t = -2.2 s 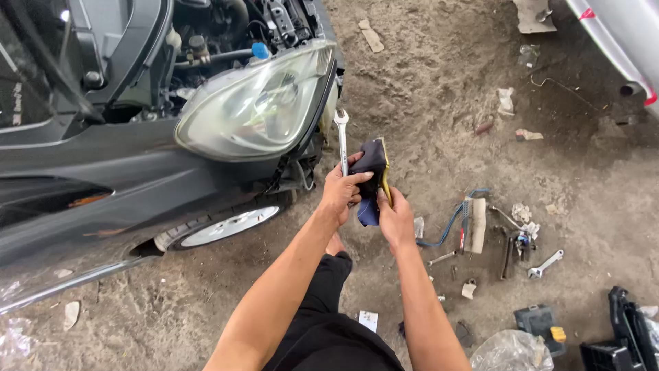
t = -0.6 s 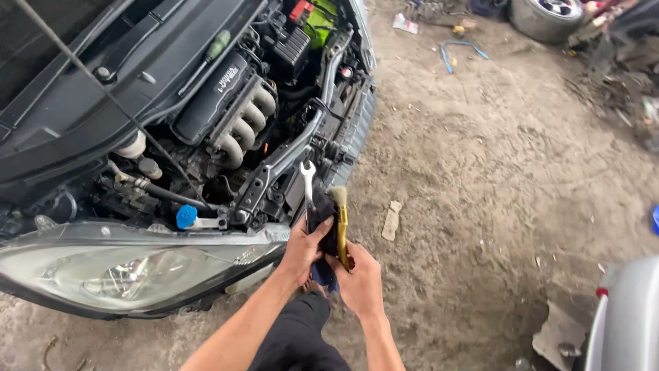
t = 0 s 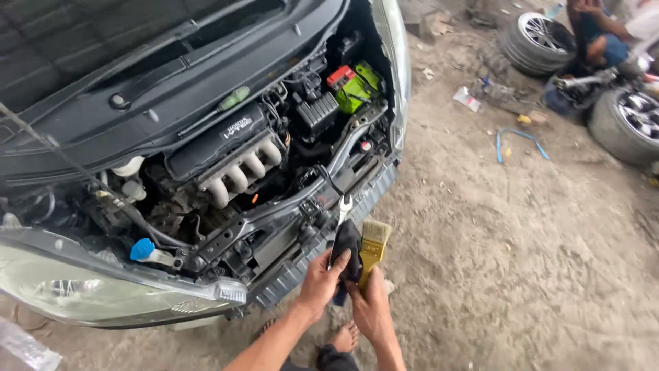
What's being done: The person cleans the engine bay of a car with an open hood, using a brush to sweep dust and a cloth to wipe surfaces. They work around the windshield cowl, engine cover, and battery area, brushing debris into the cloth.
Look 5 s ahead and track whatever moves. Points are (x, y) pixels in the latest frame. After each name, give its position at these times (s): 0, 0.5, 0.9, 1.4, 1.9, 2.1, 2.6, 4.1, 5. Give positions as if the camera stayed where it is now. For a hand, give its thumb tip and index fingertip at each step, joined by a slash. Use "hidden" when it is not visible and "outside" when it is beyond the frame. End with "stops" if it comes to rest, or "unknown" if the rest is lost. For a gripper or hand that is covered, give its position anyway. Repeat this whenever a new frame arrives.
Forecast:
silver wrench: (339, 227) (351, 181) (325, 102) (298, 12) (296, 22) (295, 23) (295, 17) (290, 20) (290, 20)
dark blue-black cloth: (347, 253) (362, 200) (367, 153) (377, 106) (382, 93) (367, 72) (324, 31) (240, 98) (231, 91)
yellow paintbrush with red tip: (371, 253) (378, 182) (385, 132) (388, 86) (392, 76) (375, 55) (332, 11) (290, 56) (307, 15)
left hand: (349, 255)/(354, 258) (365, 189)/(365, 188) (320, 108)/(325, 120) (295, 20)/(292, 21) (283, 33)/(288, 37) (284, 33)/(290, 38) (292, 21)/(293, 24) (241, 113)/(229, 96) (237, 97)/(210, 89)
right hand: (351, 281)/(359, 280) (364, 217)/(367, 209) (370, 161)/(374, 156) (382, 112)/(386, 109) (387, 98)/(388, 97) (370, 78)/(374, 77) (326, 35)/(328, 34) (293, 68)/(297, 72) (315, 24)/(322, 3)

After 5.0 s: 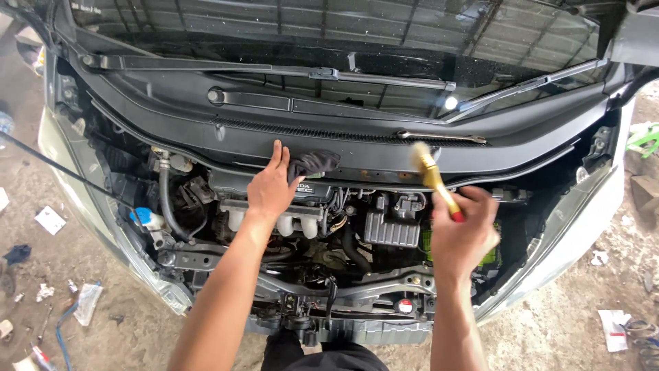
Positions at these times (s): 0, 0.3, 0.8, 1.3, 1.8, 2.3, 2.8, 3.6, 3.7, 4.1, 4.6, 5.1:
dark blue-black cloth: (304, 168) (305, 167) (306, 169) (280, 166) (250, 169) (237, 189) (238, 206) (236, 197) (232, 189) (234, 190) (225, 194) (193, 201)
yellow paintbrush with red tip: (436, 181) (422, 158) (398, 157) (384, 166) (332, 161) (293, 155) (253, 158) (259, 159) (290, 145) (291, 153) (273, 182) (248, 185)
left hand: (301, 180)/(286, 151) (301, 179)/(288, 150) (305, 182)/(292, 150) (263, 177)/(271, 139) (229, 184)/(243, 151) (226, 202)/(237, 176) (228, 215)/(239, 190) (232, 206)/(238, 181) (225, 199)/(233, 169) (224, 196)/(235, 168) (213, 213)/(226, 181) (187, 198)/(179, 191)
right hand: (437, 197)/(464, 189) (425, 171)/(454, 159) (395, 146)/(395, 151) (376, 162)/(383, 155) (315, 149)/(324, 140) (291, 170)/(291, 155) (248, 167)/(242, 150) (250, 165)/(246, 156) (274, 146)/(274, 145) (284, 155)/(284, 147) (268, 187)/(265, 176) (239, 199)/(235, 184)

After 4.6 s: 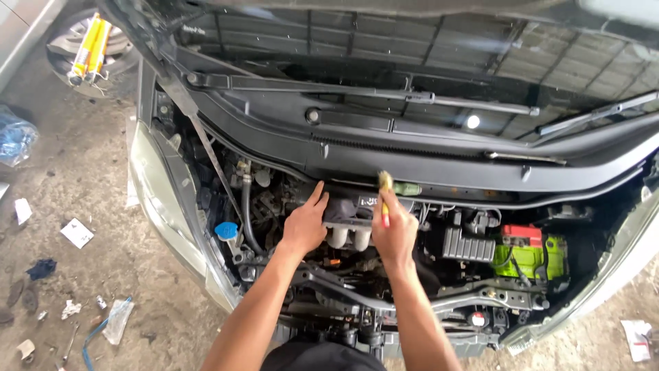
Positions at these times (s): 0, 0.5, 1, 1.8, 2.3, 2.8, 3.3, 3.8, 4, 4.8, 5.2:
dark blue-black cloth: (327, 208) (288, 215) (279, 194) (377, 170) (370, 164) (336, 158) (342, 164) (350, 155) (353, 159) (371, 162) (367, 169)
yellow paintbrush with red tip: (385, 198) (348, 200) (338, 192) (409, 223) (439, 246) (439, 245) (422, 244) (413, 242) (416, 244) (429, 255) (423, 255)
left hand: (318, 227)/(327, 196) (287, 212)/(271, 205) (277, 193)/(263, 187) (383, 173)/(389, 155) (366, 171)/(372, 152) (331, 180)/(338, 159) (338, 175)/(345, 158) (352, 174)/(355, 149) (347, 183)/(355, 159) (368, 175)/(377, 150) (369, 172)/(385, 159)
right hand: (380, 202)/(378, 192) (338, 213)/(337, 198) (333, 199)/(330, 191) (414, 221)/(413, 221) (448, 246)/(446, 242) (449, 246)/(447, 242) (430, 244)/(428, 239) (422, 241)/(421, 238) (426, 242)/(423, 239) (438, 254)/(437, 251) (430, 253)/(430, 249)

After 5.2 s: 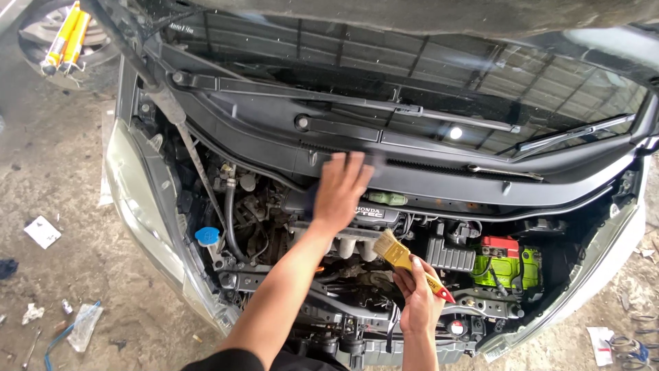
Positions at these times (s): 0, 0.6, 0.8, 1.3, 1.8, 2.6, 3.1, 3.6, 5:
dark blue-black cloth: (355, 175) (353, 175) (353, 182) (294, 185) (283, 189) (169, 154) (211, 123) (206, 118) (197, 115)
yellow paintbrush with red tip: (408, 263) (415, 266) (405, 263) (388, 278) (325, 246) (286, 165) (241, 159) (264, 155) (257, 173)
left hand: (357, 179)/(373, 166) (367, 174)/(367, 165) (332, 198)/(359, 183) (303, 193)/(304, 184) (283, 202)/(284, 190) (173, 168)/(173, 152) (211, 141)/(214, 127) (200, 135)/(210, 120) (189, 124)/(193, 107)
right hand: (415, 261)/(415, 258) (423, 265)/(421, 263) (413, 262)/(411, 258) (396, 277)/(396, 275) (331, 241)/(336, 242) (283, 161)/(283, 158) (236, 151)/(238, 148) (269, 148)/(267, 151) (252, 179)/(246, 174)

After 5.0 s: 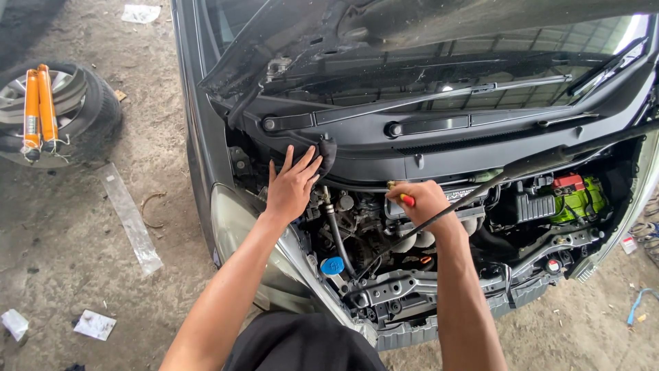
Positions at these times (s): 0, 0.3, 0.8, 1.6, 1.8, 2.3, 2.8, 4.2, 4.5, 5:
dark blue-black cloth: (320, 158) (319, 157) (322, 156) (320, 157) (320, 157) (322, 158) (358, 163) (343, 159) (374, 171) (313, 150)
yellow paintbrush with red tip: (399, 194) (390, 188) (387, 180) (398, 169) (390, 168) (365, 192) (435, 208) (425, 211) (422, 198) (367, 173)
left hand: (314, 169)/(313, 151) (317, 175)/(320, 158) (313, 167)/(310, 148) (317, 179)/(319, 161) (316, 180)/(318, 160) (316, 183)/(321, 164) (364, 183)/(369, 168) (347, 183)/(350, 165) (387, 192)/(394, 175) (312, 171)/(315, 152)
right hand: (397, 200)/(389, 198) (387, 198)/(381, 194) (376, 186)/(377, 177) (393, 166)/(392, 166) (393, 166)/(394, 164) (354, 195)/(357, 187) (436, 206)/(441, 206) (428, 208)/(431, 208) (425, 195)/(427, 194) (365, 168)/(366, 164)

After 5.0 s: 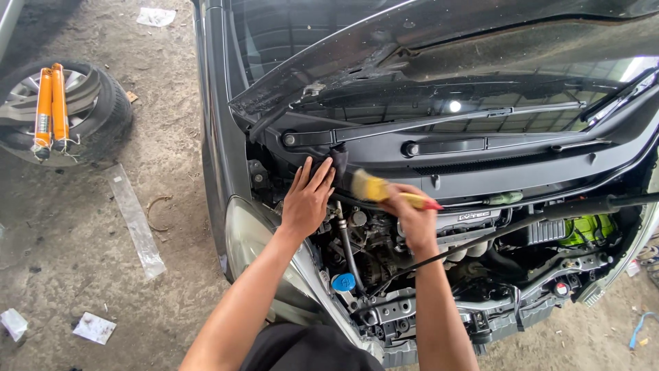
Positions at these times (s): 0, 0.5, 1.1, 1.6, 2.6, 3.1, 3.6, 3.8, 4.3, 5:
dark blue-black cloth: (334, 167) (332, 167) (331, 183) (286, 231) (249, 212) (255, 208) stops
yellow paintbrush with red tip: (387, 193) (426, 229) (359, 259) (299, 185) (251, 160) (282, 164) (311, 187) (322, 186) (289, 184) (276, 184)
left hand: (331, 188)/(335, 169) (335, 188)/(338, 167) (328, 208)/(329, 191) (271, 212)/(266, 198) (250, 187)/(249, 172) (249, 189)/(249, 172) (252, 187)/(252, 169) (253, 188)/(253, 170) (252, 186)/(253, 170) (263, 203)/(251, 174)
right hand: (386, 188)/(387, 183) (427, 228)/(430, 226) (353, 260)/(352, 251) (288, 189)/(289, 181) (251, 155)/(250, 152) (283, 159)/(285, 156) (305, 186)/(304, 175) (319, 183)/(320, 174) (279, 190)/(279, 185) (267, 189)/(266, 184)

